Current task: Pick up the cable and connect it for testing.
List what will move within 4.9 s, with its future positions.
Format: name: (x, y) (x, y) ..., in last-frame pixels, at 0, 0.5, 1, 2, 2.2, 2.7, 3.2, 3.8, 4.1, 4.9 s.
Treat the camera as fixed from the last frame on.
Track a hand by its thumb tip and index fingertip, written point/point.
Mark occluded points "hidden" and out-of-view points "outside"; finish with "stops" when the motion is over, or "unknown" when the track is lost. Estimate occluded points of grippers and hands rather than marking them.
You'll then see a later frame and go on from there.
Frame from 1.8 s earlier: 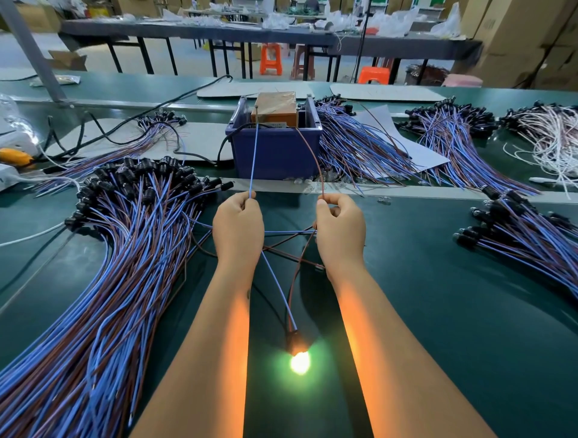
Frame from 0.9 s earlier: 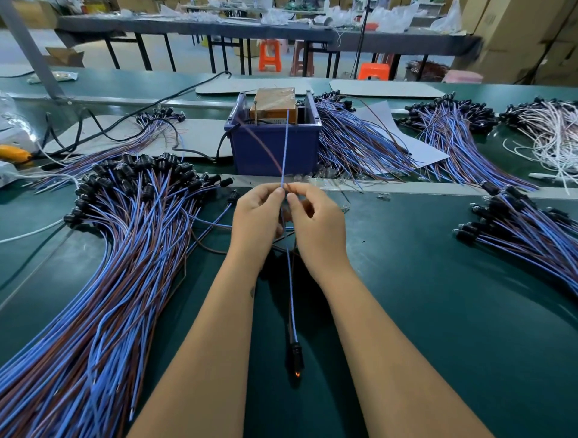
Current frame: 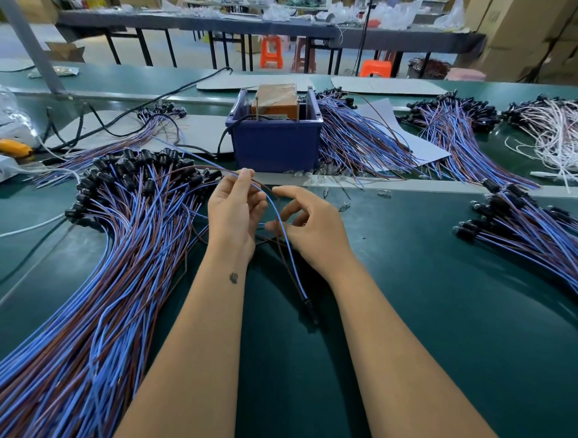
blue and brown cable with bulb socket: (271, 200) (296, 188) (324, 201) (572, 322) hidden hidden hidden hidden hidden hidden
blue and brown cable with bulb socket: hidden hidden hidden (211, 231) (211, 231) (211, 231) (209, 226) (207, 221) (222, 220) (333, 191)
left hand: (247, 170)/(251, 177) (259, 181)/(268, 194) (311, 201)/(312, 197) outside/(564, 339) outside (417, 262)/(410, 289) (257, 201)/(261, 195) (230, 212)/(234, 189) (262, 186)/(277, 170) (313, 193)/(325, 230)
right hand: (265, 223)/(271, 190) (332, 175)/(316, 175) (347, 175)/(323, 200) (530, 218)/(529, 229) (560, 238)/(576, 214) (401, 215)/(401, 185) (281, 223)/(278, 226) (264, 242)/(270, 245) (287, 229)/(282, 229) (336, 182)/(315, 186)

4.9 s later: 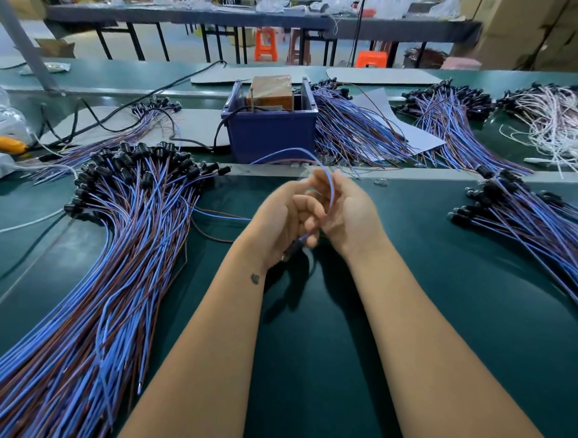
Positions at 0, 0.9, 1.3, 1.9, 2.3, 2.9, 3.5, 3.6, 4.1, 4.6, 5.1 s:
blue and brown cable with bulb socket: (329, 179) (291, 233) (295, 239) (279, 244) (278, 245) (270, 247) stops
left hand: (310, 182)/(321, 217) (281, 177)/(293, 180) (289, 186)/(302, 192) (259, 178)/(278, 184) (257, 186)/(275, 183) (244, 182)/(261, 179) (248, 181)/(265, 178) stops
right hand: (332, 171)/(311, 175) (281, 200)/(273, 214) (289, 195)/(283, 204) (296, 190)/(291, 199) (299, 191)/(291, 192) (299, 193)/(289, 193) (306, 191)/(295, 188) (306, 190)/(296, 187) (310, 190)/(298, 187) stops

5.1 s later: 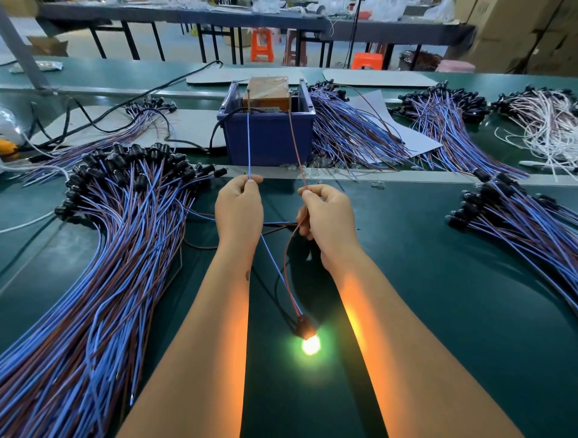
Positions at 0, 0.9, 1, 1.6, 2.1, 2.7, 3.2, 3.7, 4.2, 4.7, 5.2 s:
blue and brown cable with bulb socket: (268, 250) (275, 194) (271, 195) (309, 201) (419, 277) hidden hidden hidden hidden hidden hidden
blue and brown cable with bulb socket: hidden hidden hidden hidden hidden hidden hidden hidden (165, 208) (230, 200) (320, 192)
left hand: (246, 184)/(263, 179) (254, 168)/(253, 173) (248, 169)/(247, 173) (284, 184)/(285, 185) (422, 275)/(425, 279) (540, 331)/(555, 333) (292, 212)/(296, 210) (216, 201)/(216, 196) (207, 189)/(212, 189) (306, 165)/(334, 187) (335, 217)/(345, 258)
right hand: (309, 192)/(298, 190) (276, 208)/(271, 192) (262, 220)/(264, 186) (349, 173)/(333, 186) (424, 175)/(417, 190) (558, 225)/(573, 207) (317, 204)/(316, 183) (276, 213)/(278, 213) (276, 209)/(273, 212) (303, 177)/(286, 176) (315, 184)/(310, 171)

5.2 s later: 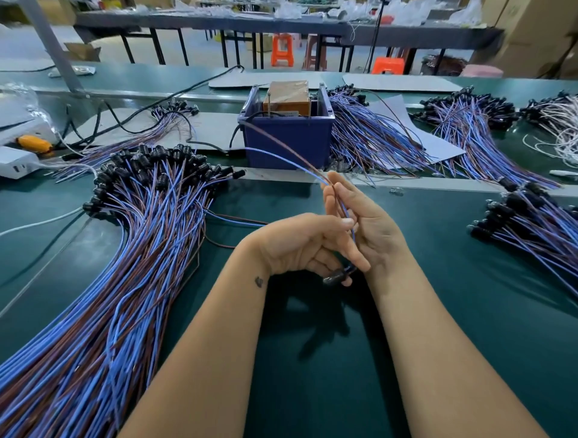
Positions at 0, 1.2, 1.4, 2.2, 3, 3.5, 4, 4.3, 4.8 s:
blue and brown cable with bulb socket: (338, 197) (308, 238) (319, 241) (283, 255) (279, 250) (276, 250) (277, 250) (279, 241) (301, 235)
left hand: (353, 223)/(362, 265) (289, 184)/(307, 195) (300, 199)/(319, 200) (272, 191)/(288, 191) (256, 191)/(264, 195) (252, 193)/(258, 196) (251, 193)/(260, 195) (264, 186)/(271, 190) (298, 182)/(306, 191)
right hand: (333, 188)/(328, 175) (295, 208)/(293, 212) (308, 199)/(303, 199) (323, 191)/(316, 200) (325, 191)/(317, 199) (326, 189)/(317, 195) (325, 189)/(317, 195) (322, 190)/(315, 196) (301, 193)/(293, 187)

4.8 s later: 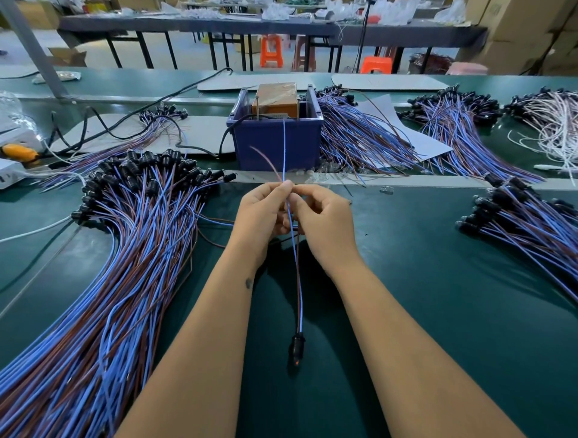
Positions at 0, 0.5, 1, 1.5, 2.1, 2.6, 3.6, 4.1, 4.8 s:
blue and brown cable with bulb socket: (293, 237) (279, 202) (315, 205) (474, 280) hidden hidden hidden hidden hidden
blue and brown cable with bulb socket: hidden hidden hidden hidden hidden hidden (211, 179) (313, 182) (293, 222)
left hand: (288, 183)/(297, 193) (259, 174)/(257, 181) (280, 198)/(280, 192) (475, 290)/(501, 285) (478, 288)/(504, 293) (289, 205)/(296, 206) (280, 188)/(298, 187) (335, 207)/(346, 243) (279, 185)/(288, 194)
right hand: (292, 195)/(283, 189) (265, 216)/(275, 167) (360, 172)/(342, 183) (490, 187)/(483, 210) (512, 224)/(513, 192) (311, 206)/(296, 193) (293, 193)/(276, 202) (329, 183)/(314, 179) (292, 222)/(288, 219)

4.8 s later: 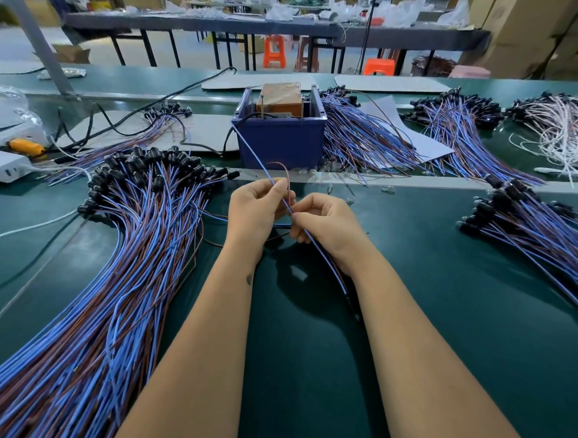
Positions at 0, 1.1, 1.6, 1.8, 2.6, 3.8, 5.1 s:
blue and brown cable with bulb socket: (296, 219) (296, 233) (291, 250) (276, 249) (270, 251) (269, 258) (291, 214)
left hand: (283, 183)/(292, 191) (306, 196)/(324, 196) (301, 193)/(316, 197) (263, 184)/(281, 187) (255, 194)/(273, 184) (262, 195)/(283, 194) (270, 171)/(269, 180)
right hand: (295, 220)/(291, 216) (319, 181)/(306, 165) (336, 186)/(349, 173) (335, 183)/(342, 169) (340, 182)/(331, 173) (339, 186)/(333, 176) (288, 213)/(285, 167)

